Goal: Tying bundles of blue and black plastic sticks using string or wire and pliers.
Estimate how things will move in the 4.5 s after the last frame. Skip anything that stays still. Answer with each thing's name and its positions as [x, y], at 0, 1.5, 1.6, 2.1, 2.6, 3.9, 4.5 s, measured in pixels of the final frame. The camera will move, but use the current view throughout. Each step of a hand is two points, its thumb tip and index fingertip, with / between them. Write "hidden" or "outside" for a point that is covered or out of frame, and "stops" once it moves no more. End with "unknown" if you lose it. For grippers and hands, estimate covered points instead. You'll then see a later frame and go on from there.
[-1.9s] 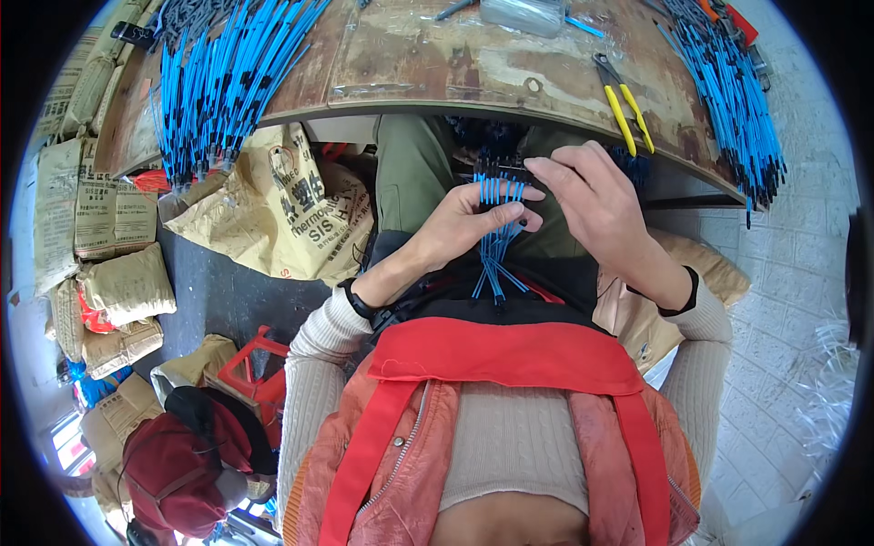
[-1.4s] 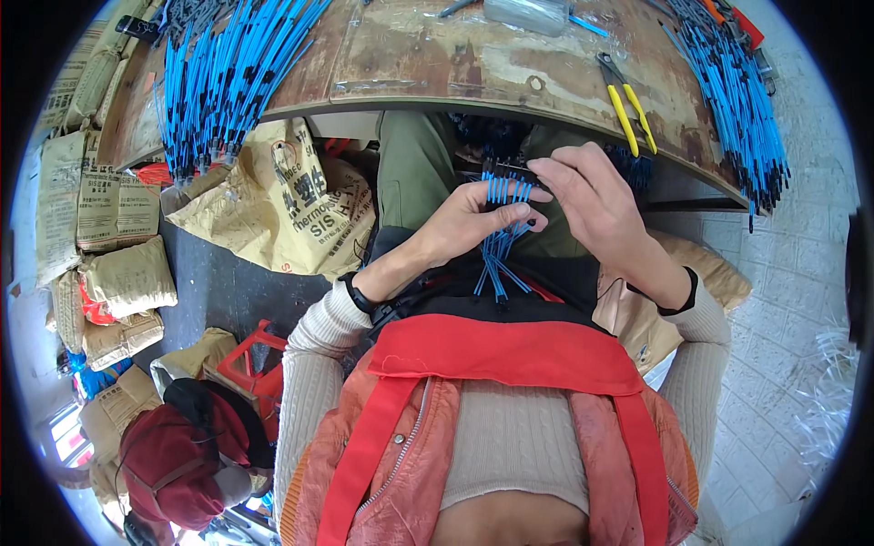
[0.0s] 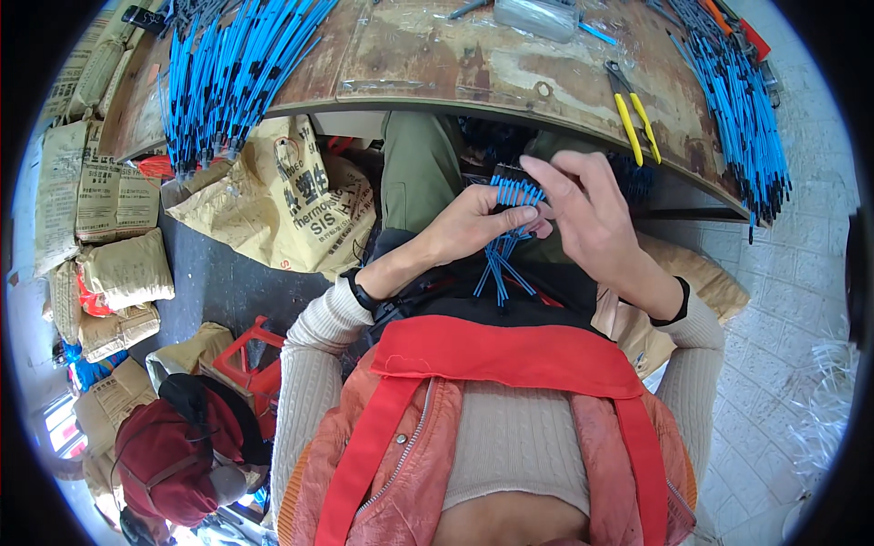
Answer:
bundle of blue and black plastic sticks: [512, 221] [510, 131] stops
left hand: [534, 216]/[547, 217] [531, 123]/[552, 114] [531, 122]/[551, 113] [528, 120]/[549, 108] [527, 120]/[548, 111] [525, 119]/[547, 109] [527, 116]/[548, 103]
right hand: [556, 193]/[535, 162] [603, 118]/[569, 57] [601, 118]/[567, 59] [590, 115]/[560, 57] [594, 101]/[568, 63] [591, 91]/[575, 64] [585, 91]/[572, 55]

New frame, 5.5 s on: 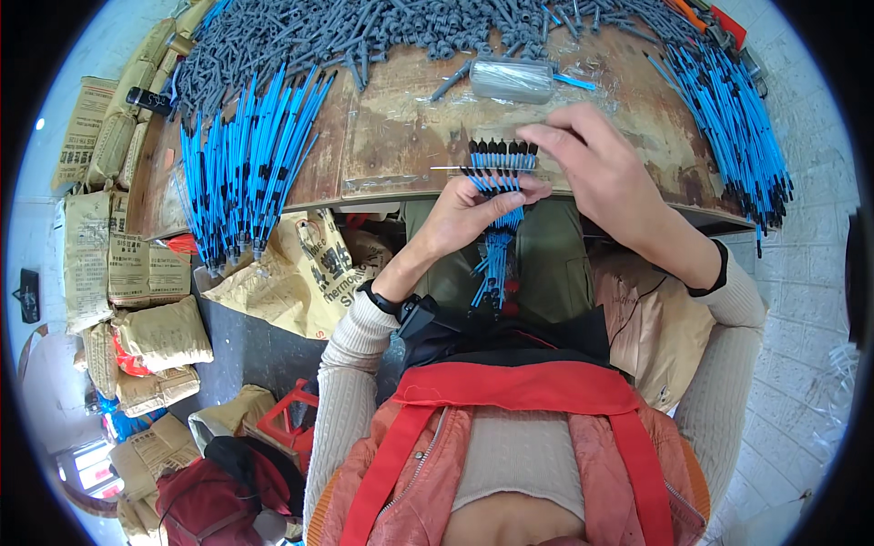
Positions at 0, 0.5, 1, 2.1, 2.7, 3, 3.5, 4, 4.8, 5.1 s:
bundle of blue and black plastic sticks: [500, 212] [497, 212] [503, 216] [502, 215] [519, 184] [499, 177] [498, 228] [503, 204] [488, 228] [487, 217]
thin metal wire: [483, 168] [479, 167] [483, 170] [489, 175] hidden hidden hidden hidden [513, 216] [503, 247]
thin metal wire: hidden hidden hidden [534, 153] hidden hidden hidden hidden [480, 196] [500, 222]
left hand: [518, 197]/[535, 182] [516, 194]/[535, 179] [525, 200]/[543, 188] [524, 201]/[542, 183] [587, 174]/[612, 140] [540, 148]/[550, 89] [517, 244]/[530, 224] [516, 204]/[532, 177] [496, 210]/[510, 170] [486, 210]/[510, 175]
right hand: [552, 162]/[530, 132] [545, 172]/[529, 134] [541, 170]/[513, 131] [592, 169]/[582, 154] [565, 126]/[502, 133] [557, 197]/[479, 208] [537, 207]/[504, 212] [494, 196]/[481, 176] [490, 231]/[471, 223] [557, 193]/[520, 155]

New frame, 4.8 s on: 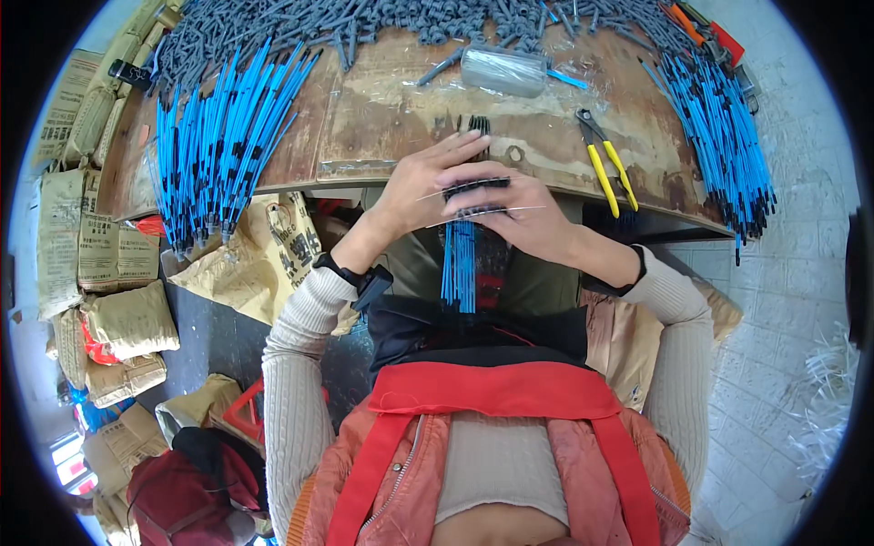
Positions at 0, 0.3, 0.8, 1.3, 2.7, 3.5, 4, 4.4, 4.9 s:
thin metal wire: [494, 210] [482, 242] [488, 252] [491, 248] [500, 231] [501, 223] stops
thin metal wire: [462, 188] [479, 216] [485, 225] [481, 224] [489, 212] stops
left hand: [475, 203]/[494, 163] [466, 204]/[493, 169] [460, 192]/[494, 167] [464, 191]/[496, 166] [473, 205]/[496, 165] [452, 201]/[506, 159] [458, 199]/[505, 159] [454, 199]/[508, 159] [450, 194]/[508, 158]
right hand: [470, 225]/[451, 215] [545, 189]/[508, 149] [504, 62]/[509, 61] [517, 149]/[502, 128] [518, 140]/[512, 129] [505, 133]/[498, 120] [504, 133]/[495, 121] [509, 137]/[499, 122] [503, 132]/[494, 120]

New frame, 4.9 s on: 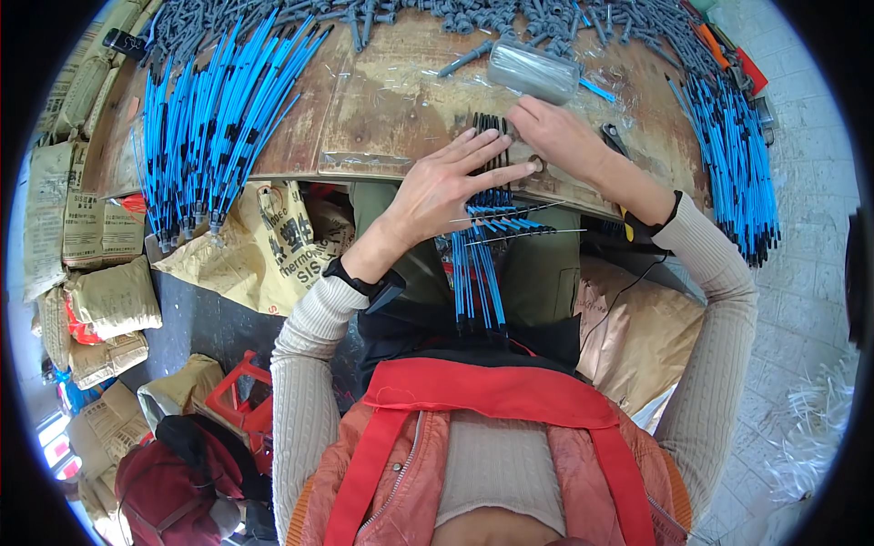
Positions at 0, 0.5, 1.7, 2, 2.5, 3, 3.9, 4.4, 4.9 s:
bundle of blue and black plastic sticks: [485, 218] [484, 219] [484, 220] [484, 220] [485, 221] [484, 218] [523, 200] [500, 209] [518, 222]
right hand: [527, 134]/[519, 120] [520, 132]/[502, 111] [521, 129]/[504, 113] [520, 129]/[506, 115] [519, 129]/[506, 115] [540, 129]/[536, 114] [503, 206]/[496, 162] [495, 191]/[481, 168] [498, 218]/[486, 199]

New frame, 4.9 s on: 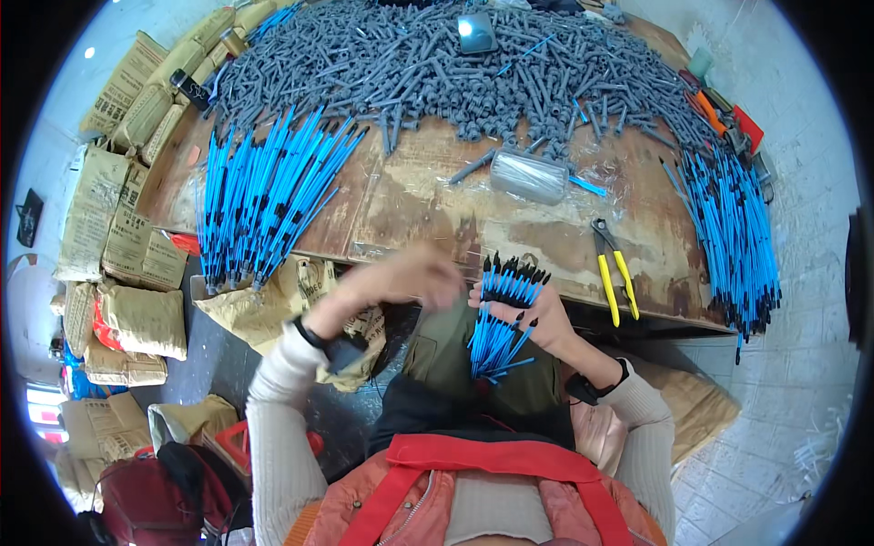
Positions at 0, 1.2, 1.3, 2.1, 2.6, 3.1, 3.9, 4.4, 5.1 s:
bundle of blue and black plastic sticks: [505, 311] [492, 315] [493, 314] [486, 313] [487, 311] [484, 309] [479, 307] [477, 310] [480, 314]
left hand: [452, 284]/[459, 280] [459, 256]/[458, 212] [460, 256]/[461, 213] [463, 271]/[461, 219] [465, 265]/[462, 221] [460, 260]/[453, 227] [458, 252]/[452, 221] [459, 253]/[454, 221] [451, 242]/[466, 212]
right hand: [487, 307]/[479, 291] [476, 305]/[472, 286] [474, 305]/[471, 289] [466, 305]/[462, 293] [471, 299]/[463, 284] [465, 303]/[460, 290] [488, 285]/[495, 264] [487, 284]/[487, 270] [494, 279]/[481, 278]

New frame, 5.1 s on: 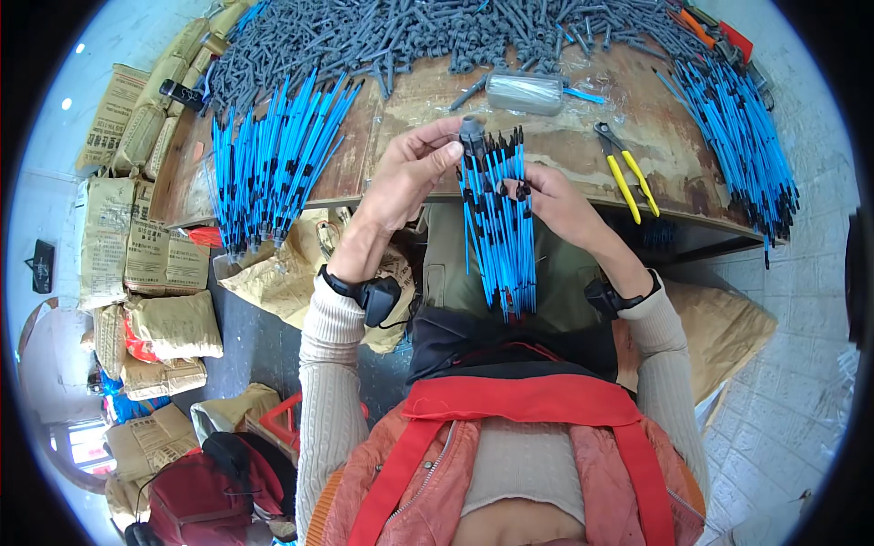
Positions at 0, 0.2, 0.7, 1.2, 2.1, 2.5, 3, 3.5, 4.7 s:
bundle of blue and black plastic sticks: [498, 218] [494, 223] [498, 230] [498, 233] [503, 257] [493, 256] [500, 261] [484, 273] [479, 284]
gray plastic hub: [471, 135] [465, 143] [472, 149] [471, 155] [479, 185] [456, 182] [481, 169] [457, 190] [446, 217]
thin metal wire: hidden hidden hidden hidden hidden hidden [505, 176] [486, 190] [472, 215]
left hand: [456, 148]/[467, 122] [447, 153]/[465, 128] [450, 165]/[467, 138] [452, 167]/[474, 141] [469, 206]/[472, 180] [466, 200]/[467, 180] [485, 189]/[502, 172] [458, 203]/[484, 182] [484, 250]/[477, 222]
right hand: [506, 181]/[493, 185] [502, 193]/[492, 201] [505, 200]/[496, 203] [501, 207]/[491, 209] [503, 236]/[496, 234] [493, 234]/[487, 231] [493, 234]/[496, 249] [472, 253]/[475, 258] [492, 268]/[487, 252]

